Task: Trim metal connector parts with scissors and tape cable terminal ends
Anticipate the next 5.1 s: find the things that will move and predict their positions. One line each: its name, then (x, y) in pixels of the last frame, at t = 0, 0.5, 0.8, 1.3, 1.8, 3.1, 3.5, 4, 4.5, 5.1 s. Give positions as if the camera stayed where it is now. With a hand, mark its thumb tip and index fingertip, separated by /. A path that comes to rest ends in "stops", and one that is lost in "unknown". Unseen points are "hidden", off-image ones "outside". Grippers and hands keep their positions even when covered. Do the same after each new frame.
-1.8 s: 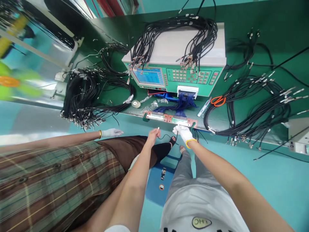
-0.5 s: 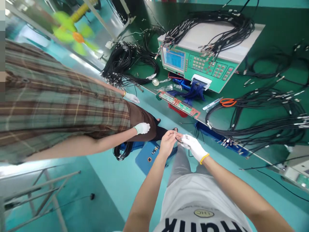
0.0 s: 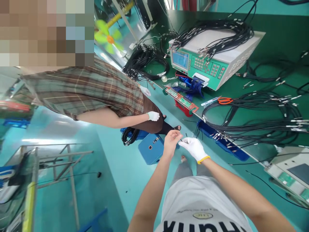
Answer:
short black cable with metal connector: (182, 138) (179, 144) (180, 145) (183, 149) (180, 161) (178, 156) (179, 154) (170, 139) (171, 139) (167, 164)
left hand: (182, 135)/(179, 132) (171, 143)/(173, 143) (170, 147)/(171, 144) (176, 153)/(176, 150) (169, 140)/(167, 134) (157, 133)/(154, 130) (157, 134)/(154, 132) (154, 136)/(155, 136) (153, 140)/(155, 138) (117, 191)/(124, 186)
right hand: (180, 141)/(184, 146) (174, 153)/(176, 157) (175, 156)/(176, 158) (177, 161)/(177, 164) (168, 149)/(167, 156) (158, 142)/(157, 147) (159, 143)/(158, 147) (156, 146)/(162, 154) (159, 148)/(163, 155) (144, 194)/(146, 175)

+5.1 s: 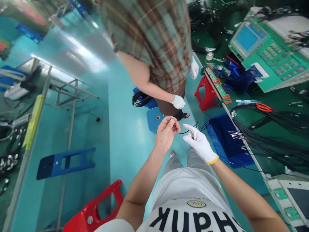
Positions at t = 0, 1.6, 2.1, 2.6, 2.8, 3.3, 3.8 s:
short black cable with metal connector: (183, 133) outside outside outside stops
left hand: (174, 119)/(175, 121) outside unknown
right hand: (184, 137)/(184, 126) outside outside unknown

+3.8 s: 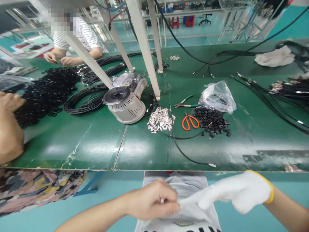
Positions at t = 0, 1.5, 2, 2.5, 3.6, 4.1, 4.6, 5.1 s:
white glove with yellow cuff: (237, 192) (216, 191) (186, 147) hidden (162, 104) stops
left hand: (179, 209)/(162, 208) (185, 200)/(174, 196) (169, 152)/(164, 159) (101, 122)/(104, 129) (107, 78)/(112, 81) (105, 70)/(108, 76) (103, 64)/(109, 73) (109, 69)/(112, 74)

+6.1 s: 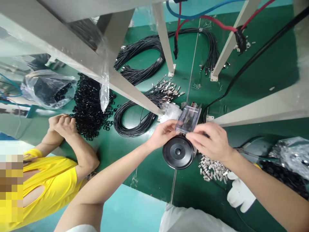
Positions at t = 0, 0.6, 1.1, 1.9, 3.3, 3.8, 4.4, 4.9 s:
clear lid of electric tape dispenser: (189, 119) (192, 108) (191, 108) (189, 125) (188, 127) stops
blue tape dispenser: outside outside outside outside outside (81, 130) (140, 169) (188, 192)
left hand: (180, 133)/(181, 126) (186, 133)/(181, 136) (184, 133)/(181, 134) (162, 137)/(164, 138) unknown
right hand: (193, 135)/(190, 135) (197, 123)/(195, 119) (197, 122)/(195, 120) (185, 152)/(181, 143) outside outside outside (225, 227)/(211, 206)

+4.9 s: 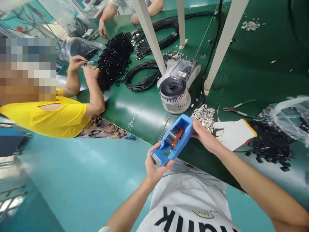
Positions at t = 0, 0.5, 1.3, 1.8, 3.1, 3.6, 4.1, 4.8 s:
blue tape dispenser: (173, 140) (164, 149) (175, 150) (177, 146) (182, 146) (180, 150) (184, 150) (186, 148)
small piece of amber tape: hidden hidden hidden hidden hidden (192, 154) (199, 160) (199, 164)
left hand: (173, 161)/(159, 145) (173, 163)/(159, 152) (181, 149)/(187, 143) (177, 140)/(181, 132) (174, 138)/(181, 132) (181, 151)/(189, 150) (188, 164)/(196, 165) (189, 162)/(198, 164)

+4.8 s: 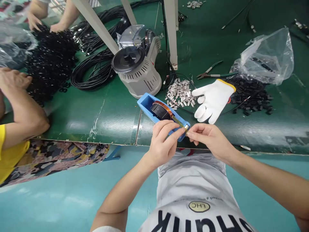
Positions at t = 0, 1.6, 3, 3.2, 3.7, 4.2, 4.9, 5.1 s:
short black cable with metal connector: (229, 111) (229, 111) (215, 121) (228, 125) (212, 126) (213, 123) (211, 121) (211, 121)
small piece of amber tape: (187, 132) (204, 149) outside outside (239, 150) (246, 147) (247, 143) (245, 142)
left hand: (175, 136)/(186, 131) (191, 132)/(194, 122) (271, 152)/(268, 152) (279, 151)/(270, 152) (238, 146)/(234, 146) (244, 144)/(239, 144) (255, 148)/(243, 145) (252, 146)/(241, 145)
right hand: (187, 136)/(189, 138) (205, 151)/(208, 155) outside outside (242, 153)/(240, 156) (250, 152)/(248, 154) (249, 148)/(249, 152) (248, 147)/(248, 152)

